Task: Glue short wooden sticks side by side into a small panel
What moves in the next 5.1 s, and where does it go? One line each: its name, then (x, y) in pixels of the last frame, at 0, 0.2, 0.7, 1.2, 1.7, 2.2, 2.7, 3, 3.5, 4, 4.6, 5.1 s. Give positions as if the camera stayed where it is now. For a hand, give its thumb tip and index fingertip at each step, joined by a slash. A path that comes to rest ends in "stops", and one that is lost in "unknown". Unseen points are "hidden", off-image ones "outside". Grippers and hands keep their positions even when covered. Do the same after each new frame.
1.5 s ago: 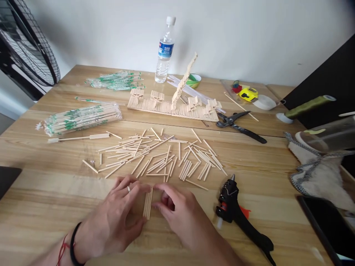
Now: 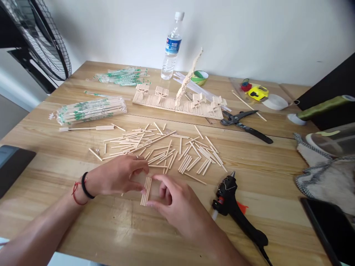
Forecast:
left hand: (146, 187)/(146, 177) (144, 193)/(148, 179) (144, 193)/(145, 183) (147, 186)/(145, 183) (149, 180)/(143, 184) stops
right hand: (150, 203)/(149, 180) (154, 207)/(150, 182) (155, 206)/(151, 186) (158, 201)/(151, 183) (156, 192)/(151, 184) stops

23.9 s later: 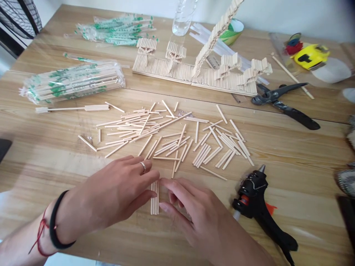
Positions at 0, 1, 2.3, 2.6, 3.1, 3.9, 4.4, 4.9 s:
small panel of short wooden sticks: (155, 197) (155, 198) (155, 199) (154, 200) (153, 198) (162, 200) (163, 201) (161, 196)
left hand: (149, 189)/(149, 192) (148, 188)/(150, 191) (148, 191)/(150, 192) (151, 177)/(139, 195) (138, 156)/(127, 179) (135, 156)/(123, 178) (136, 156)/(125, 177) (137, 156)/(125, 176)
right hand: (163, 200)/(156, 189) (162, 200)/(157, 190) (162, 202)/(156, 192) (163, 201)/(153, 186) (158, 201)/(152, 195) (164, 191)/(155, 189) (169, 199)/(152, 186) (165, 192)/(154, 191)

